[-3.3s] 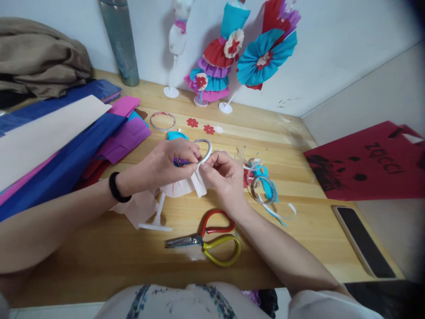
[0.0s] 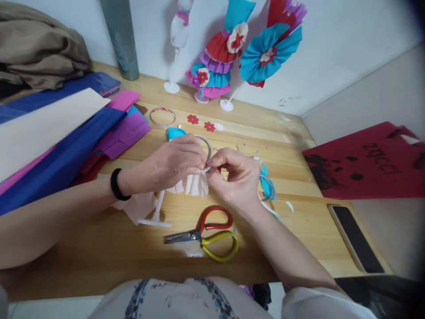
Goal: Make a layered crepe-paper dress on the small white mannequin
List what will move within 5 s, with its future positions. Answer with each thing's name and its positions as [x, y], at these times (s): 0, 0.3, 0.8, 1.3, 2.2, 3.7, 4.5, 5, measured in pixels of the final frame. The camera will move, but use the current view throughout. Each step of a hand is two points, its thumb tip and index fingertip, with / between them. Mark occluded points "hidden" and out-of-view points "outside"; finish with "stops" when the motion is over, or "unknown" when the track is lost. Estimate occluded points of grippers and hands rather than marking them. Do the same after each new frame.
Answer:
thin white tape roll: [202, 152] [206, 151] [212, 153] [213, 153] [211, 155] [227, 150] [232, 143] [238, 141]
pleated pale pink crepe-paper strip: [186, 184] [185, 182] [182, 180] [183, 181] [180, 183] [186, 176] [187, 177] [190, 169]
left hand: [206, 170]/[198, 179] [207, 163]/[199, 173] [202, 162]/[201, 168] [198, 159]/[201, 165] [200, 162]/[197, 169] [189, 154]/[199, 153] [193, 161]/[189, 169] [192, 158]/[202, 154]
right hand: [211, 171]/[211, 175] [210, 166]/[208, 163] [228, 151]/[228, 150] [249, 135]/[247, 134] [220, 148]/[221, 148] [242, 147]/[238, 148] [249, 141]/[242, 144] [256, 142]/[251, 143]

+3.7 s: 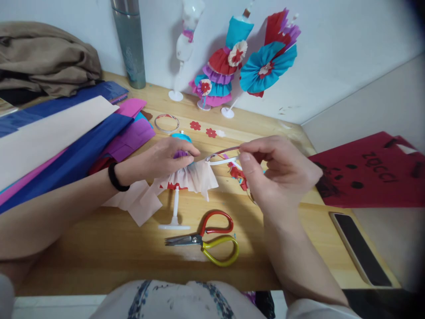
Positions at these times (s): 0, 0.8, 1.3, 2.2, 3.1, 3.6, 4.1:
thin white tape roll: [227, 155] [232, 149] [238, 147] [244, 148] [251, 142] [251, 140] [226, 150]
pleated pale pink crepe-paper strip: [189, 178] [191, 179] [193, 172] [197, 176] [205, 178] [197, 173] [190, 174]
left hand: [192, 158]/[201, 158] [195, 165]/[191, 173] [195, 162]/[204, 158] [197, 158]/[201, 152] [209, 165]/[207, 172] [206, 159]/[216, 155] [219, 148]/[212, 158]
right hand: [241, 152]/[238, 154] [248, 148]/[241, 150] [254, 148]/[250, 149] [255, 151]/[251, 154] [253, 152]/[249, 154] [252, 153]/[249, 156] [236, 162]/[229, 164]

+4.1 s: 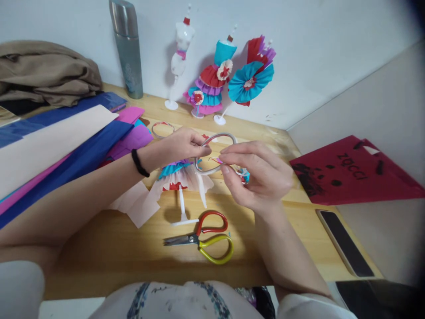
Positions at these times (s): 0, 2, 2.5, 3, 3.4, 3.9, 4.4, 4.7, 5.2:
scissors with red and yellow handles: [197, 238] [262, 183] [232, 166] [226, 165] [224, 164] [224, 163] [226, 165] [225, 164] [216, 162]
thin white tape roll: [216, 153] [206, 127] [205, 124] [206, 124] [204, 124] [203, 123] [202, 124] [203, 124] [210, 121]
left hand: [211, 153]/[206, 161] [209, 134]/[208, 139] [209, 131]/[206, 137] [212, 132]/[206, 138] [210, 135]/[205, 137] [209, 134]/[204, 139] [200, 131]/[198, 133] [201, 133]/[200, 136] [211, 133]/[208, 135]
right hand: [225, 163]/[218, 165] [255, 205]/[242, 186] [229, 181]/[225, 175] [220, 179]/[222, 174] [216, 177]/[221, 173] [214, 177]/[221, 172] [213, 177]/[223, 169] [213, 176]/[221, 169] [212, 171]/[216, 170]

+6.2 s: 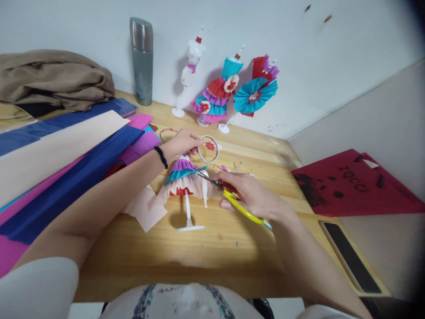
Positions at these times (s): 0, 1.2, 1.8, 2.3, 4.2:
scissors with red and yellow handles: [227, 191] [223, 187] [235, 179] [235, 179] [222, 209]
thin white tape roll: [208, 149] [158, 144] stops
pleated pale pink crepe-paper strip: [189, 185] [189, 185] [199, 182] [200, 182] [193, 182]
left hand: [204, 143]/[201, 148] [164, 124]/[163, 128] [204, 158]/[191, 160] [218, 163]/[214, 169] [197, 169]/[187, 166]
right hand: [213, 203]/[212, 187] [211, 198]/[211, 189] [224, 185]/[227, 187] [221, 183]/[231, 186] unknown

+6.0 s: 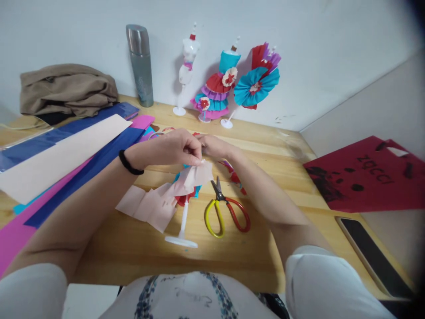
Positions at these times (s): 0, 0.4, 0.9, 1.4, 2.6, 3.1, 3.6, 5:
pleated pale pink crepe-paper strip: [184, 183] [191, 189] [186, 191] [183, 192] [202, 196] [204, 199] [202, 190] [198, 189]
left hand: [202, 164]/[193, 165] [204, 167]/[199, 172] [198, 164]/[194, 168] [197, 167]/[194, 172] [215, 173]/[209, 180] [220, 173]/[211, 182] [202, 168]/[186, 167] [186, 171]/[181, 177]

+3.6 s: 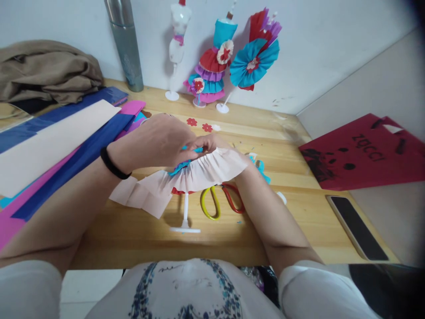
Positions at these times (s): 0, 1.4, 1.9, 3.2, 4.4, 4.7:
left hand: [196, 152]/[179, 152] [180, 158]/[175, 163] [182, 158]/[176, 164] [189, 163]/[186, 166] [193, 161]/[195, 166] [193, 162]/[193, 167]

